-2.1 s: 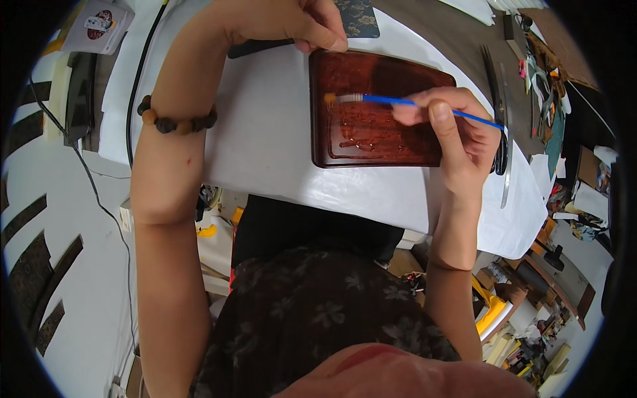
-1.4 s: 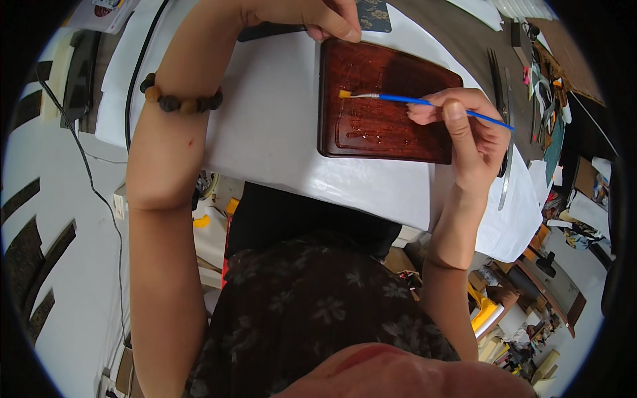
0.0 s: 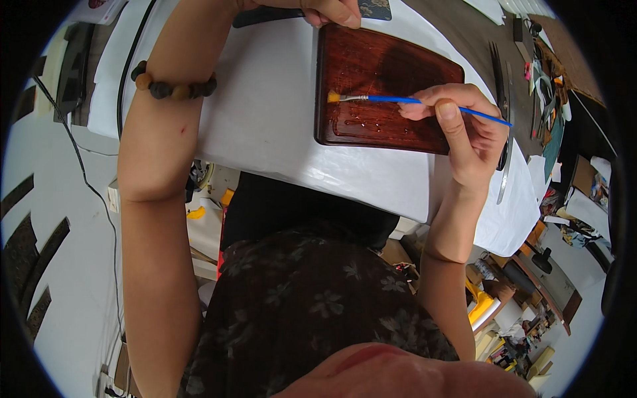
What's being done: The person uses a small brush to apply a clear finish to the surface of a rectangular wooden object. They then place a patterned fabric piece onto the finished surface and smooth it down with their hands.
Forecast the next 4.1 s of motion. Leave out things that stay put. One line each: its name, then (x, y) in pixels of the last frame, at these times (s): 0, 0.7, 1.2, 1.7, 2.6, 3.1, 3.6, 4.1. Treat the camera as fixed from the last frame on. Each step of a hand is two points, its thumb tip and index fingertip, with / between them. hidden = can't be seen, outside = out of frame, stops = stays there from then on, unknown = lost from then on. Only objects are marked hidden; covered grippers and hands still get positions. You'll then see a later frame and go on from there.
small blue-handled paintbrush: (422, 101) (420, 80) (422, 66) (426, 66) (491, 120) (455, 128) (434, 132) (419, 127)
rectangular reddish-brown wooden box: (388, 91) (386, 89) (386, 90) (385, 91) (384, 104) (384, 112) stops
left hand: (352, 23)/(349, 24) (347, 22)/(347, 24) (345, 21)/(348, 24) (349, 22)/(344, 24) (342, 43)/(336, 43) (345, 53)/(339, 54) stops
right hand: (438, 99)/(424, 97) (433, 83)/(420, 78) (432, 70)/(417, 62) (433, 70)/(422, 64) (511, 134)/(498, 121) (459, 135)/(453, 126) (442, 138)/(435, 131) (425, 130)/(414, 127)

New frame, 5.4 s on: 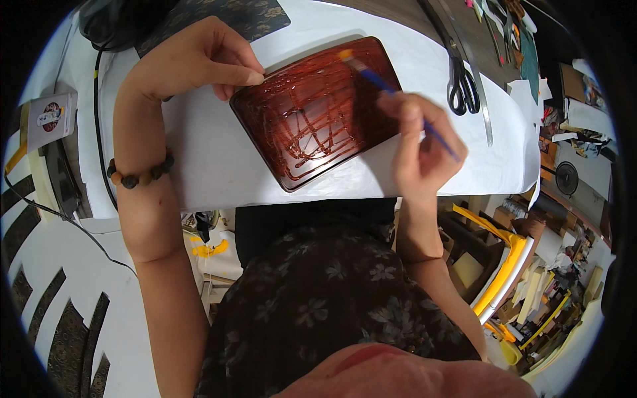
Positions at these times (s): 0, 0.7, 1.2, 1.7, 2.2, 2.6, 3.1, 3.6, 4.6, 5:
small blue-handled paintbrush: (402, 101) (402, 98) (422, 91) (421, 90) (422, 90) (429, 92) (426, 90) (439, 122) (384, 53) (368, 50)
rectangular reddish-brown wooden box: (320, 111) (318, 111) (322, 110) (322, 110) (322, 109) (323, 109) (321, 109) (323, 107) (335, 92) (334, 92)
left hand: (256, 81)/(260, 78) (251, 84)/(256, 79) (251, 83)/(256, 79) (250, 82)/(255, 81) (245, 84)/(256, 77) (247, 82)/(255, 78) (245, 83)/(256, 77) (248, 80)/(264, 71) (274, 105)/(320, 20) (282, 105)/(321, 27)
right hand: (405, 102)/(396, 99) (406, 99)/(394, 94) (427, 94)/(416, 90) (427, 89)/(417, 85) (426, 88)/(418, 86) (430, 90)/(423, 87) (426, 85)/(419, 83) (464, 143)/(449, 137) (397, 56)/(382, 52) (381, 49)/(371, 47)

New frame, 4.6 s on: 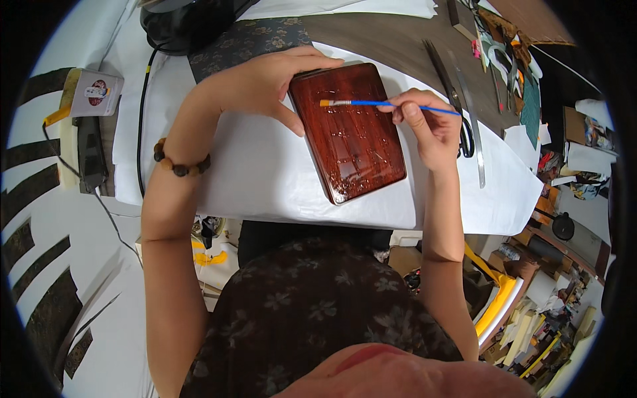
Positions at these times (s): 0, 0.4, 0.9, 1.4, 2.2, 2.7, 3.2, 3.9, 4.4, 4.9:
small blue-handled paintbrush: (392, 103) (381, 99) (386, 100) (382, 101) (374, 103) (391, 98) (413, 99) (422, 98) (415, 96) (403, 110)
left hand: (299, 134)/(346, 69) (306, 135)/(346, 75) (308, 137)/(347, 74) (308, 136)/(348, 74) (306, 133)/(349, 73) (303, 132)/(348, 74) (298, 137)/(346, 76) (295, 135)/(338, 75) (295, 135)/(334, 76) (299, 134)/(340, 75)
right hand: (402, 107)/(391, 102) (390, 99)/(383, 97) (395, 103)/(388, 102) (391, 99)/(385, 100) (384, 105)/(376, 103) (401, 97)/(394, 96) (424, 100)/(416, 97) (432, 97)/(423, 96) (421, 95)/(413, 94) (406, 106)/(397, 107)

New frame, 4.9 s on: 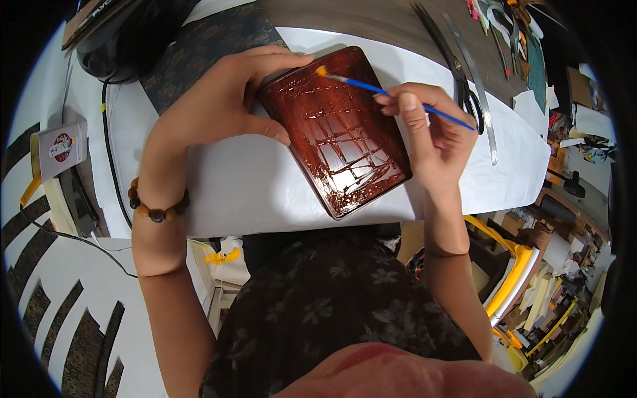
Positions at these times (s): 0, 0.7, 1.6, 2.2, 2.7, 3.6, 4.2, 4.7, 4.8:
small blue-handled paintbrush: (398, 97) (411, 87) (367, 144) (379, 129) (434, 133) (379, 107) (380, 99) (385, 107) (384, 105)
left hand: (279, 141)/(314, 62) (285, 144)/(321, 59) (283, 140)/(319, 61) (277, 136)/(311, 62) (277, 141)/(312, 66) (285, 78)/(317, 63) stops
right hand: (401, 92)/(390, 94) (421, 84)/(407, 81) (370, 147)/(362, 147) (389, 128)/(377, 126) (463, 160)/(451, 140) (388, 109)/(382, 107) (386, 102)/(380, 99) (393, 109)/(386, 108) (389, 106)/(381, 105)

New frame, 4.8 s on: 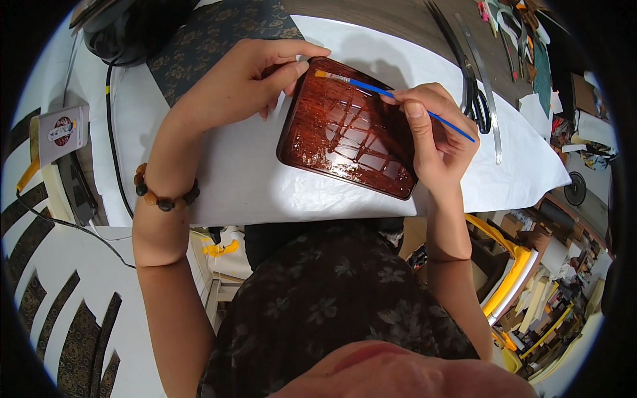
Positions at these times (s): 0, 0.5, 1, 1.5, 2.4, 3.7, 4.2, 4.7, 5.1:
small blue-handled paintbrush: (398, 97) (394, 91) (400, 96) (397, 95) (383, 129) (452, 137) (401, 129) (361, 139) (371, 131)
left hand: (302, 66)/(328, 55) (302, 65)/(328, 54) (302, 65)/(328, 54) (303, 64)/(329, 54) (302, 65)/(328, 55) (300, 66)/(327, 60) (295, 64)/(274, 88) stops
right hand: (403, 98)/(396, 96) (401, 92)/(393, 90) (407, 98)/(399, 96) (401, 98)/(393, 93) (385, 131)/(380, 128) (482, 174)/(473, 151) (421, 142)/(412, 136) (368, 143)/(365, 141) (378, 137)/(376, 133)

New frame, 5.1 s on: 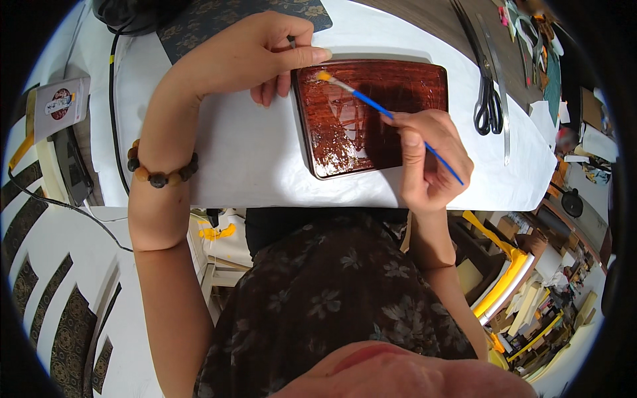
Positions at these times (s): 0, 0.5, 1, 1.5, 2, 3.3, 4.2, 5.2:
small blue-handled paintbrush: (394, 118) (401, 113) (425, 116) (420, 124) (426, 115) (462, 123) (458, 121) (456, 113)
right hand: (401, 125)/(400, 121) (409, 116)/(405, 114) (436, 120)/(429, 117) (425, 127)/(419, 124) (432, 115)/(425, 112) (467, 128)/(457, 123) (467, 125)/(455, 116) (464, 114)/(453, 107)

